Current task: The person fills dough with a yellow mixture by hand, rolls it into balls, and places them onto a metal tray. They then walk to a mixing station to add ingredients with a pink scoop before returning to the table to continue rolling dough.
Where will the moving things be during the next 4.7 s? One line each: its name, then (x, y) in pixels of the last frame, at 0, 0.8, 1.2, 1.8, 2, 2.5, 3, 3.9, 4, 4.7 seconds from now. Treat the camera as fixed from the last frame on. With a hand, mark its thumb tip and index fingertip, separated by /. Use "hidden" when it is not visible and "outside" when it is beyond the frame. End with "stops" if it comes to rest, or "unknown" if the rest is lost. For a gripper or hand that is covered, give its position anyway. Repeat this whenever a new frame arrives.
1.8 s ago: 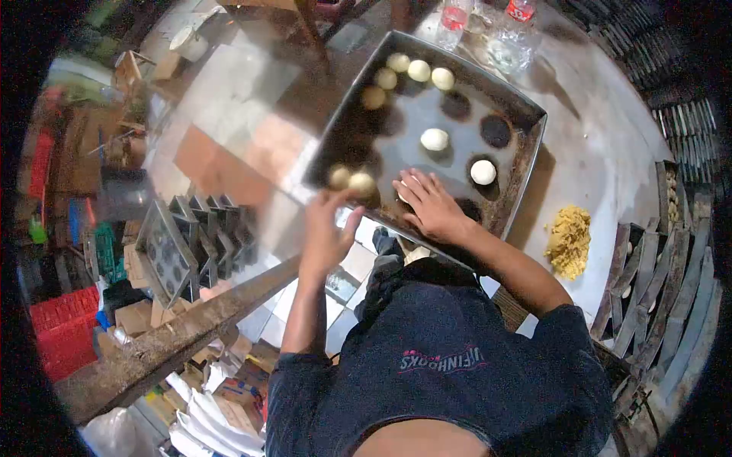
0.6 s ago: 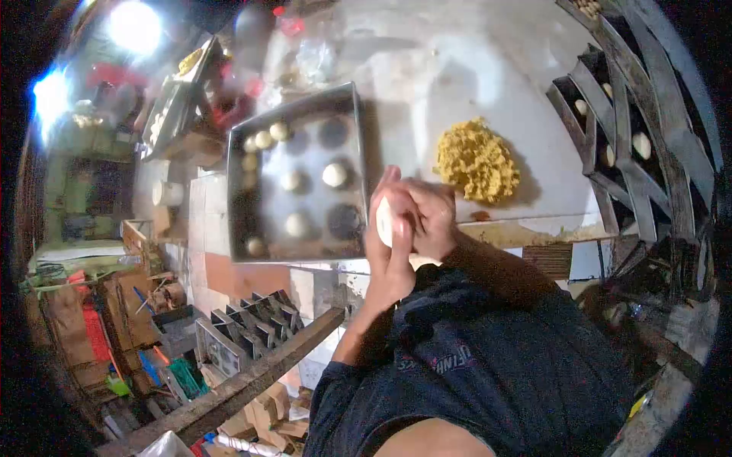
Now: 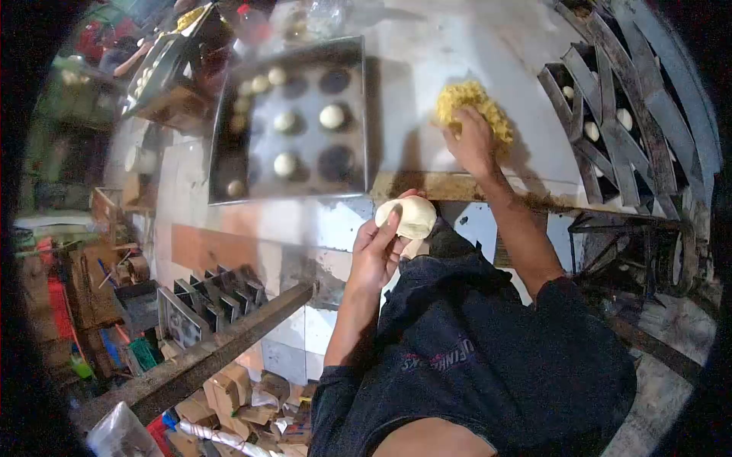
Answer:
dough ball: (407, 217) (445, 83) (439, 75) (337, 270) (333, 269) (380, 156) (342, 200) (332, 157) stops
dough ball: (236, 189) (236, 189) (236, 189) (236, 189) (236, 189) (236, 189) (236, 189) (231, 182) (256, 146) (420, 148)
left hand: (393, 206)/(408, 190) (455, 80)/(447, 77) (458, 93)/(429, 68) (365, 262)/(322, 240) (333, 303)/(320, 242) (452, 137)/(341, 64) (359, 184)/(354, 185) (234, 187)/(227, 185) (265, 156)/(255, 144) (456, 148)/(432, 98)
right hand: (438, 128)/(446, 117) (480, 83)/(470, 68) (465, 72)/(468, 62) (353, 278)/(346, 254) (341, 274)/(339, 247) (418, 128)/(410, 101) (316, 179)/(305, 169) (308, 152)/(298, 127) (332, 143)/(326, 124) (421, 136)/(414, 124)

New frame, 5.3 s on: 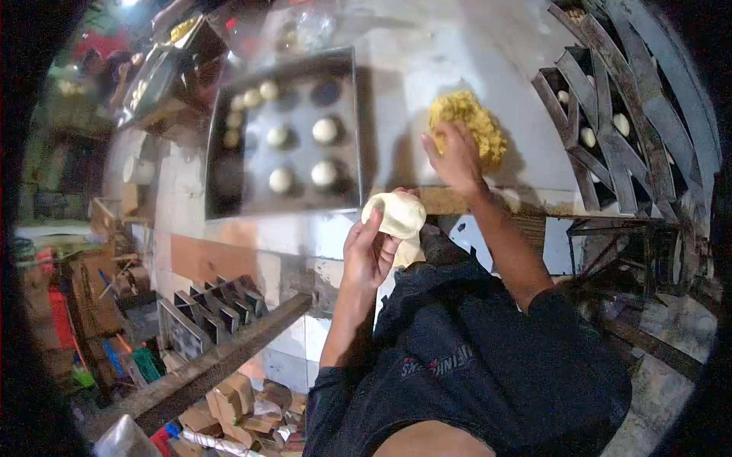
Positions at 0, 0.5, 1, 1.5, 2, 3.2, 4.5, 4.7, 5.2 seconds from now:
dough ball: (395, 214) (426, 124) (431, 107) (334, 286) (326, 288) (297, 86) (322, 90) stops
dough ball: (231, 138) (231, 138) (231, 138) (231, 138) (231, 138) (231, 138) (416, 136) (386, 179) (435, 192)
left hand: (375, 203)/(396, 190) (421, 114)/(423, 112) (432, 107)/(420, 89) (343, 303)/(325, 253) (310, 309)/(328, 270) (287, 133)/(278, 115) (435, 131)/(416, 95) (423, 168)/(398, 134) (424, 182)/(437, 174)
right hand: (418, 139)/(430, 137) (471, 103)/(461, 101) (454, 103)/(450, 98) (353, 273)/(352, 242) (345, 283)/(339, 257) (291, 79)/(294, 78) (445, 103)/(433, 82) (409, 147)/(402, 140) (479, 145)/(481, 138)

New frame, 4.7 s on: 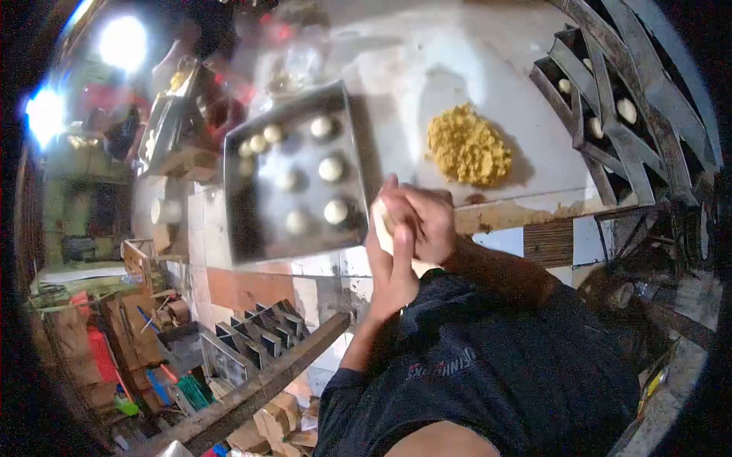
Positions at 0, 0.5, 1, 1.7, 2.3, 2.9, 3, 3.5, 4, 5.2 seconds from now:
dough ball: (383, 224) (437, 224) (453, 154) (419, 136) (320, 319) (321, 202) (317, 217) (270, 264) (253, 234) (258, 231)
dough ball: (246, 167) (246, 167) (246, 167) (246, 167) (246, 167) (246, 167) (246, 167) (246, 167) (246, 167) (372, 167)
left hand: (404, 225)/(382, 187) (421, 220)/(435, 208) (453, 139)/(456, 136) (455, 159)/(405, 122) (332, 315)/(291, 305) (347, 192)/(270, 165) (350, 190)/(289, 135) (279, 244)/(275, 239) (214, 253)/(210, 245) (366, 166)/(321, 139)
right hand: (392, 201)/(385, 194) (478, 166)/(479, 157) (504, 137)/(498, 130) (438, 142)/(441, 121) (320, 339)/(309, 326) (337, 194)/(312, 160) (328, 193)/(310, 167) (248, 263)/(238, 257) (251, 245)/(232, 231) (360, 140)/(350, 130)

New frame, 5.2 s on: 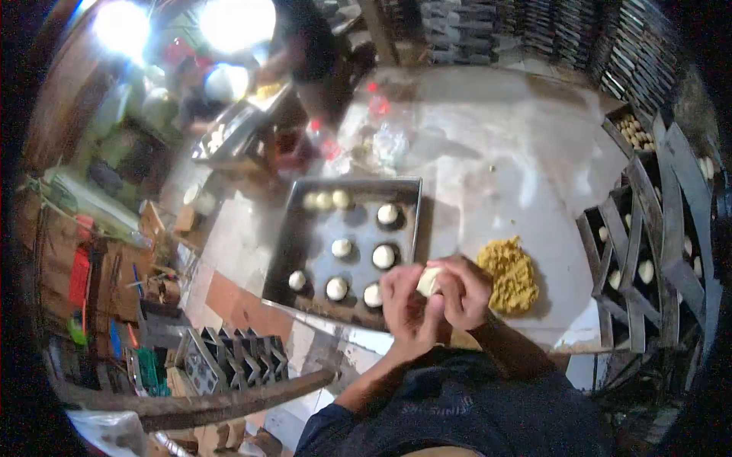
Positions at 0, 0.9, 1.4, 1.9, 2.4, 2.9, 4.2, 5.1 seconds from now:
dough ball: (430, 281) (434, 317) (477, 261) (448, 278) (360, 393) (396, 339) (306, 243) (306, 245)
dough ball: (324, 200) (324, 200) (324, 200) (324, 200) (324, 200) (324, 200) (324, 200) (440, 258)
left hand: (438, 293)/(413, 260) (432, 323)/(440, 302) (493, 254)/(493, 249) (472, 308)/(458, 276) (365, 417)/(344, 401) (387, 362)/(402, 337) (256, 259)/(256, 252) (438, 254)/(423, 223)
right hand: (440, 271)/(435, 259) (502, 279)/(508, 267) (513, 257)/(511, 240) (471, 291)/(476, 279) (356, 415)/(355, 397) (408, 351)/(411, 326) (295, 257)/(286, 236) (444, 261)/(442, 239)

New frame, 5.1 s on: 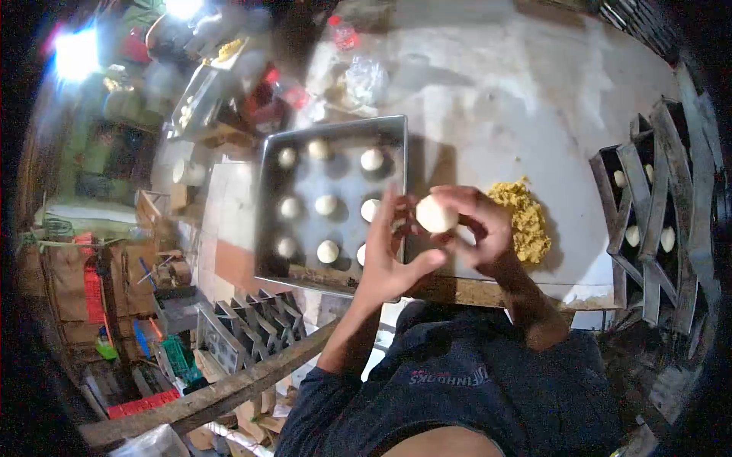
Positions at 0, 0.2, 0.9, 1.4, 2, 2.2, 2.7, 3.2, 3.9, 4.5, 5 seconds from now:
dough ball: (436, 214) (423, 259) (424, 321) (470, 232) (468, 229) (433, 276) (368, 385) (417, 319) (319, 226) (315, 160) (329, 163)
dough ball: (318, 149) (318, 149) (318, 149) (318, 149) (318, 149) (318, 149) (318, 149) (318, 149) (318, 149) (314, 151) (252, 205)
left hand: (428, 226)/(406, 185) (416, 268)/(415, 238) (410, 337)/(426, 324) (478, 228)/(476, 207) (488, 237)/(473, 207) (461, 314)/(432, 286) (372, 401)/(356, 393) (410, 370)/(414, 329) (328, 211)/(320, 218) (313, 149)/(308, 154) (255, 205)/(246, 193)
right hand: (437, 232)/(433, 203) (428, 301)/(426, 255) (419, 325)/(416, 321) (517, 212)/(518, 202) (503, 240)/(499, 222) (454, 310)/(459, 292) (370, 403)/(364, 389) (418, 345)/(423, 312) (298, 218)/(296, 198) (301, 153)/(305, 144) (298, 176)/(294, 150)

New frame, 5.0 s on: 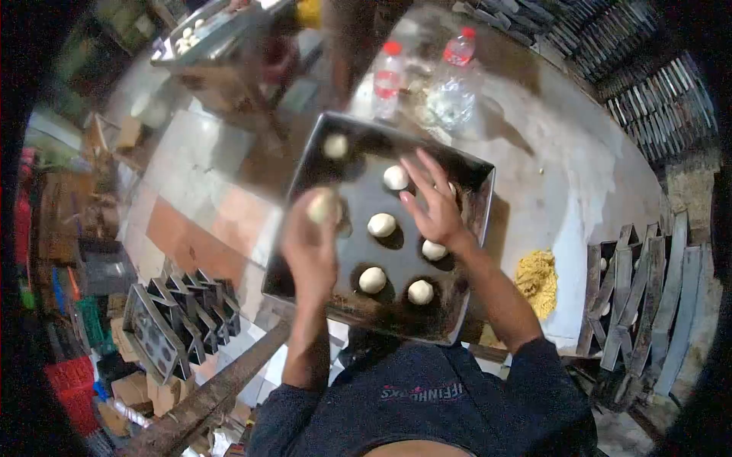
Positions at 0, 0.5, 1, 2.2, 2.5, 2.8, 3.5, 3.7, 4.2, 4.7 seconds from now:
dough ball: (323, 208) (557, 293) (501, 380) (555, 284) (562, 293) (512, 346) (434, 420) (480, 405) (456, 357) (347, 264)
left hand: (330, 212)/(320, 189) (553, 294)/(553, 271) (500, 381)/(504, 357) (560, 278)/(555, 267) (563, 292)/(555, 271) (510, 359)/(499, 338) (454, 408)/(452, 405) (457, 427)/(481, 379) (516, 364)/(511, 310) (347, 293)/(347, 267)
right hand: (403, 195)/(406, 159) (560, 308)/(578, 279) (533, 365)/(527, 342) (578, 285)/(579, 269) (571, 307)/(580, 291) (517, 364)/(527, 344) (439, 431)/(456, 420) (500, 399)/(517, 381) (480, 349)/(481, 336) (335, 276)/(336, 253)

